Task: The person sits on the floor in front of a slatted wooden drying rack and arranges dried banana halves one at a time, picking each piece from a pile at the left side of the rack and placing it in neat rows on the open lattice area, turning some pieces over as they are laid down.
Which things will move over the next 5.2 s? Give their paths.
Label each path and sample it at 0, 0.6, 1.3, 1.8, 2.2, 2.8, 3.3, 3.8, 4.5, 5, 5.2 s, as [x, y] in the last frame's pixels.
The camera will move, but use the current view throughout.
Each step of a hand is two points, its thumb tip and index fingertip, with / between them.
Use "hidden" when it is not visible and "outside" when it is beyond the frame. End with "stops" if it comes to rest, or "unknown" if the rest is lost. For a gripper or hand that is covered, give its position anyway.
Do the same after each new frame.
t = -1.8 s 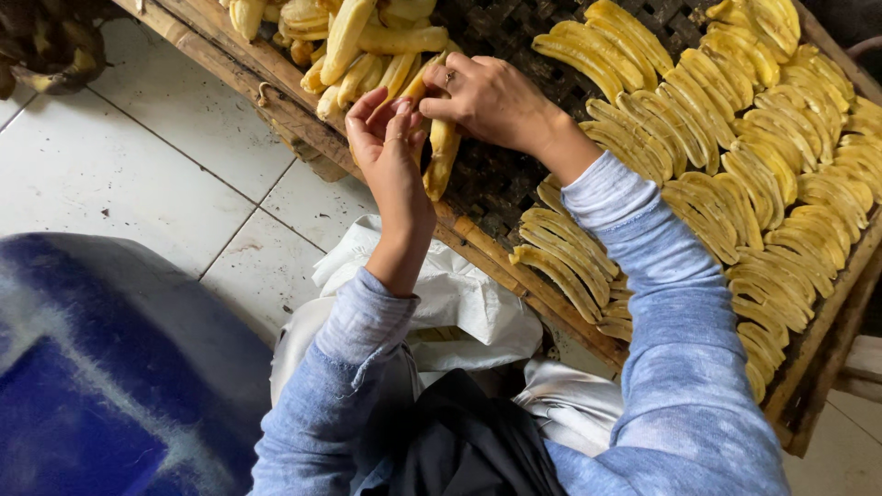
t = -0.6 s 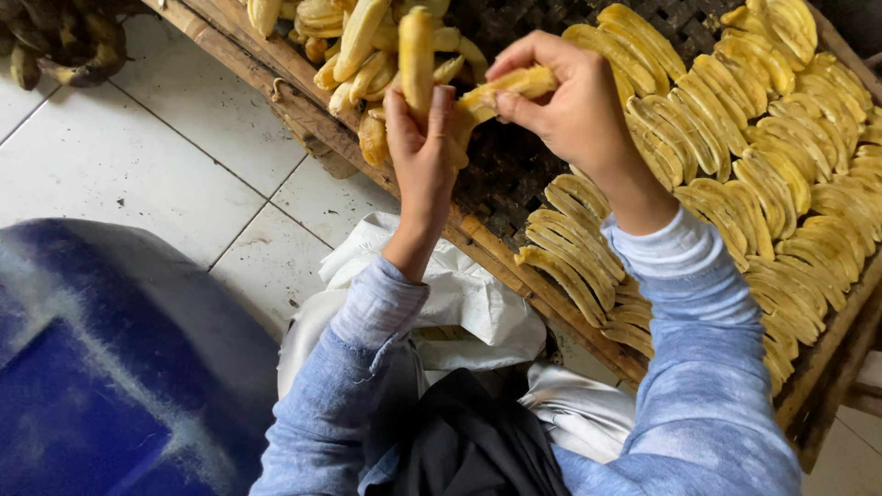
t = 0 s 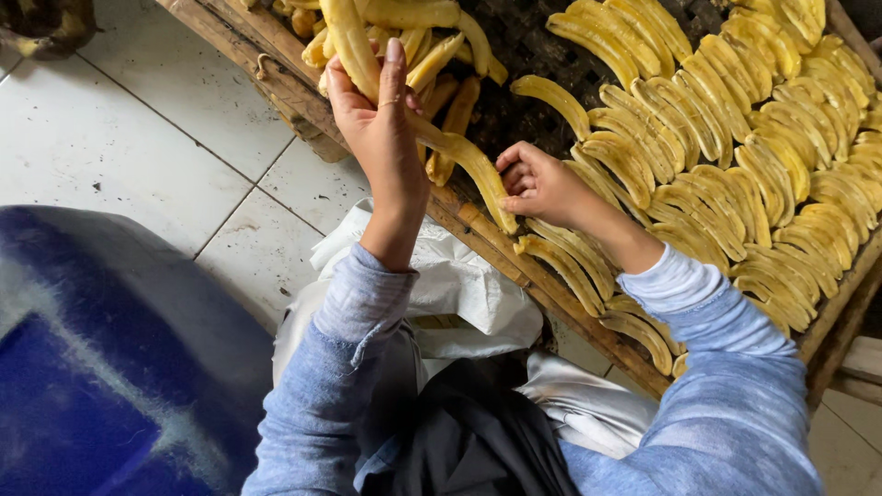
long narrow banana slice: [478, 168] [493, 200] stops
long golden banana slice: [354, 52] [337, 61] [346, 82] [462, 131] [406, 99] [401, 97] [453, 120] [446, 119] [384, 96] [389, 98] [392, 100]
wide yellow banana slice: [456, 121] [456, 121] [447, 140] [485, 56] [430, 61] [421, 69] [450, 60] [472, 75] [479, 161] [486, 166] [491, 170]
left hand: [391, 50]/[372, 44] [376, 47]/[364, 55] [386, 57]/[377, 66] [444, 92]/[459, 68] [393, 53]/[397, 22] [387, 50]/[393, 29] [412, 75]/[470, 60] [448, 83]/[455, 68] [359, 50]/[361, 24] [363, 52]/[366, 24] [368, 53]/[371, 24]
right hand: [505, 205]/[501, 171] [482, 155]/[479, 140] [466, 133]/[440, 111] [489, 76]/[484, 45] [495, 126]/[497, 111] [478, 181]/[483, 165] [472, 94]/[474, 45] [475, 101]/[469, 37] [528, 176]/[505, 187] [491, 183]/[495, 157] [507, 187]/[512, 168]

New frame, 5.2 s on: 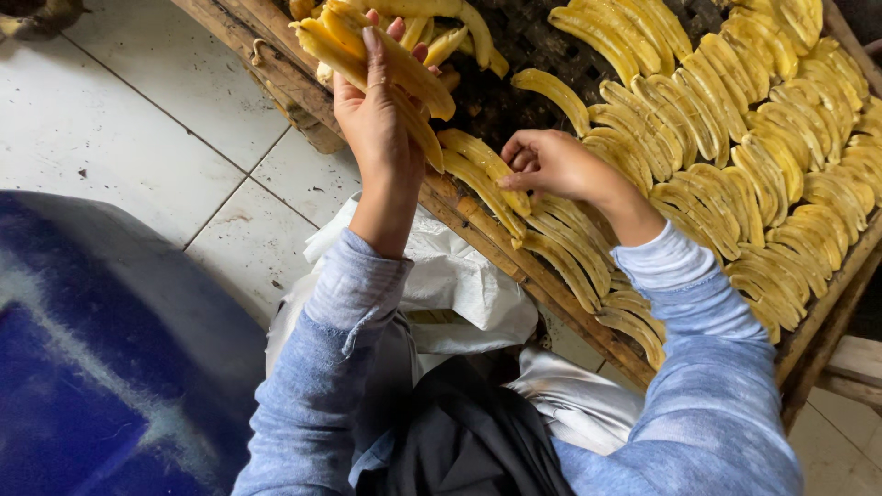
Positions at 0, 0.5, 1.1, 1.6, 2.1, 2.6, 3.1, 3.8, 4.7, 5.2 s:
long golden banana slice: [390, 91] [396, 96] [396, 98] [398, 102] [468, 128] [428, 103] [433, 104] [423, 102] [529, 93] [513, 109]
golden banana slice: [409, 69] [418, 74] [419, 76] [421, 80] [480, 97] [515, 124] stops
curved yellow banana slice: [555, 92] [555, 92] [558, 73] [506, 148] [510, 153] stops
left hand: [367, 42]/[370, 13] [373, 43]/[380, 17] [378, 43]/[387, 18] [373, 42]/[383, 17] [468, 76]/[476, 73] [409, 51]/[417, 26] [416, 55]/[428, 29] [388, 41]/[400, 15] [425, 62]/[409, 27] [422, 65]/[409, 37]
right hand: [504, 183]/[509, 164] [545, 74]/[547, 64] [549, 84]/[547, 67] [504, 154]/[507, 136] [478, 117]/[471, 98] [509, 125]/[501, 121] [512, 116]/[513, 105] [504, 122]/[497, 107] [524, 88]/[518, 78] [519, 98]/[520, 89]

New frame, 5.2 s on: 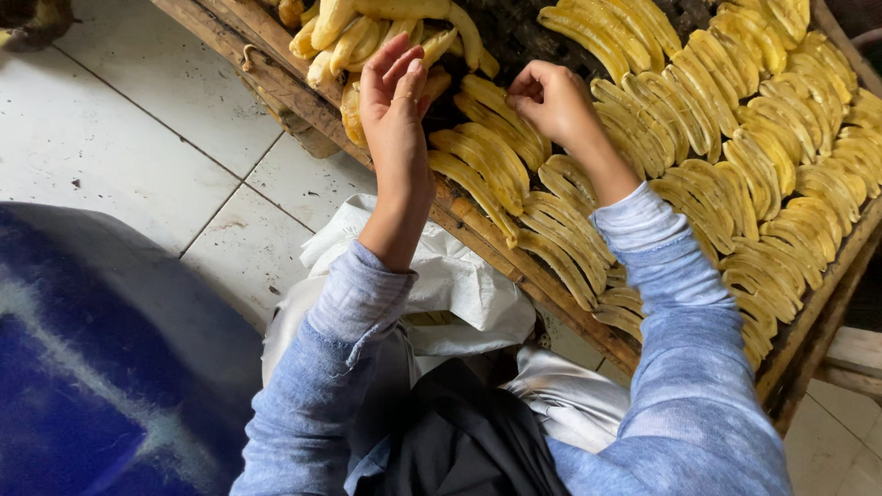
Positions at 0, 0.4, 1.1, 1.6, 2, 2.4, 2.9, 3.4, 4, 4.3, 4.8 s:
pale curved banana piece: [467, 32] [478, 40] [504, 59] [362, 11] [277, 18] [288, 36] [339, 64] [399, 79] [393, 69] [384, 66] [384, 66]
yellow banana slice: hidden hidden hidden hidden hidden outside outside [526, 29] [554, 85] [542, 91] [531, 98]
left hand: [414, 67]/[400, 39] [385, 65]/[372, 45] [500, 85]/[497, 66] [372, 39]/[367, 26] [290, 48]/[288, 35] [311, 47]/[294, 43] [371, 79]/[345, 73] [424, 94]/[400, 84] [416, 88]/[391, 74] [409, 83]/[385, 71] [409, 82]/[385, 68]

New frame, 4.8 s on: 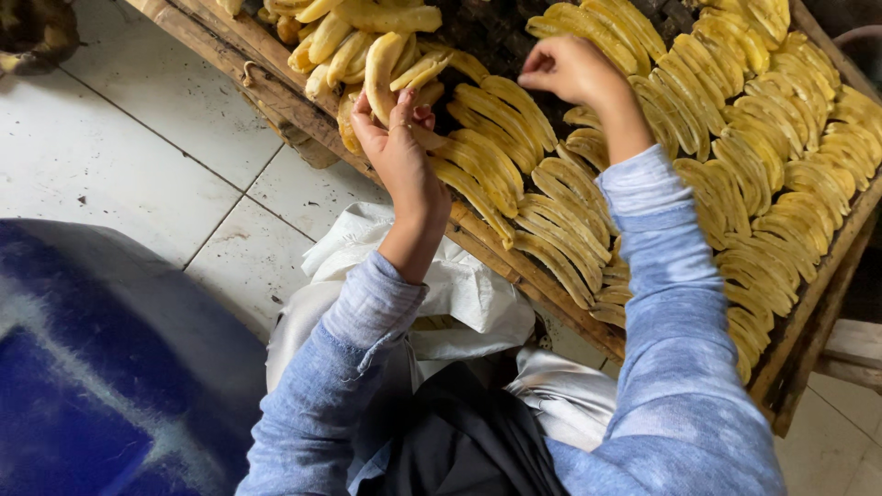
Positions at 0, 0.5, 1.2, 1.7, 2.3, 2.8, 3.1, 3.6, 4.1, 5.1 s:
pale curved banana piece: [379, 77] [364, 75] [294, 63] [310, 65] [323, 62] [329, 63] [330, 60] [347, 56] [369, 63] [438, 90]
small dark yellow banana slice: [469, 65] [451, 35] [463, 13] outside stops
yellow banana slice: hidden hidden [439, 92] [434, 115] [580, 61] [546, 91] [541, 95] stops
slim yellow banana slice: hidden hidden hidden hidden [446, 94] [446, 94] [446, 94] [445, 87] [567, 55] [540, 75]
left hand: [404, 92]/[380, 80] [390, 93]/[365, 81] [321, 72]/[298, 69] [337, 74]/[314, 70] [352, 74]/[326, 69] [357, 75]/[332, 66] [350, 72]/[332, 63] [324, 70]/[345, 64] [347, 73]/[373, 70] [397, 68]/[453, 92]
right hand: [517, 83]/[523, 71] [449, 43]/[448, 12] unknown

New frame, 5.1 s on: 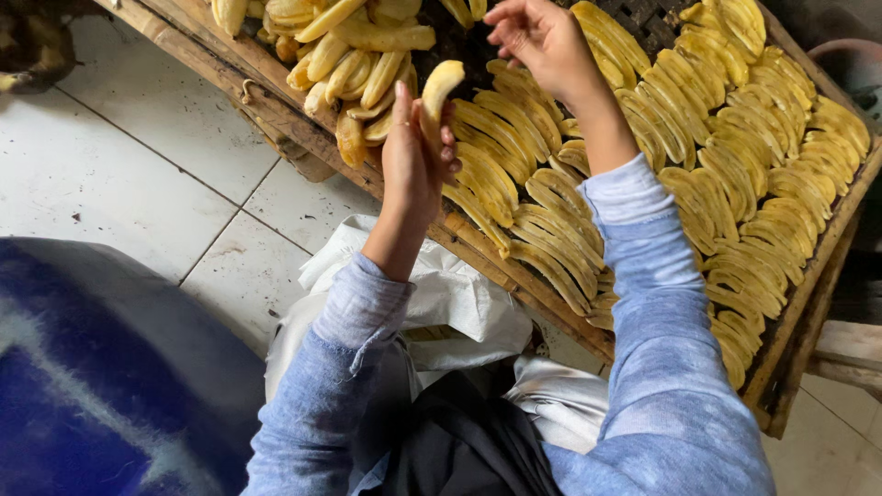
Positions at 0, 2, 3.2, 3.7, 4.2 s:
pale curved banana piece: [433, 105] [363, 123] [407, 112] [315, 111] [383, 88]
left hand: [392, 84]/[447, 106] [311, 109]/[335, 81] [353, 87]/[393, 56] [257, 105]/[267, 61] [351, 64]/[361, 37]

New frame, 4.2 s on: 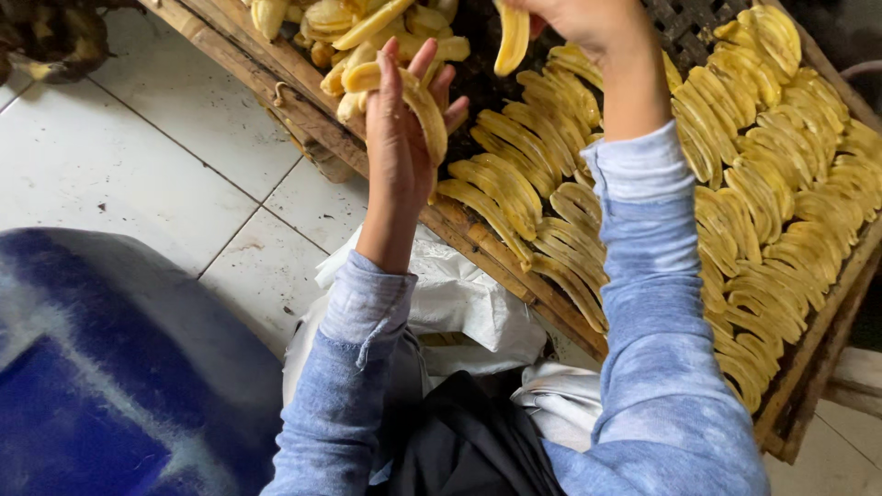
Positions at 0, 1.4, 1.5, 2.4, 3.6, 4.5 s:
pale curved banana piece: [411, 94] [322, 112] [315, 121] [314, 130] [418, 133] [404, 141]
yellow banana slice: [513, 36] [356, 142] [351, 147] [335, 153] [428, 163] [418, 168]
pale yellow banana slice: hidden hidden hidden hidden [468, 112] [559, 64]
left hand: [382, 70]/[391, 42] [290, 110]/[268, 93] [284, 117]/[262, 105] [285, 118]/[281, 106] [415, 115]/[406, 95] [402, 121]/[393, 102]

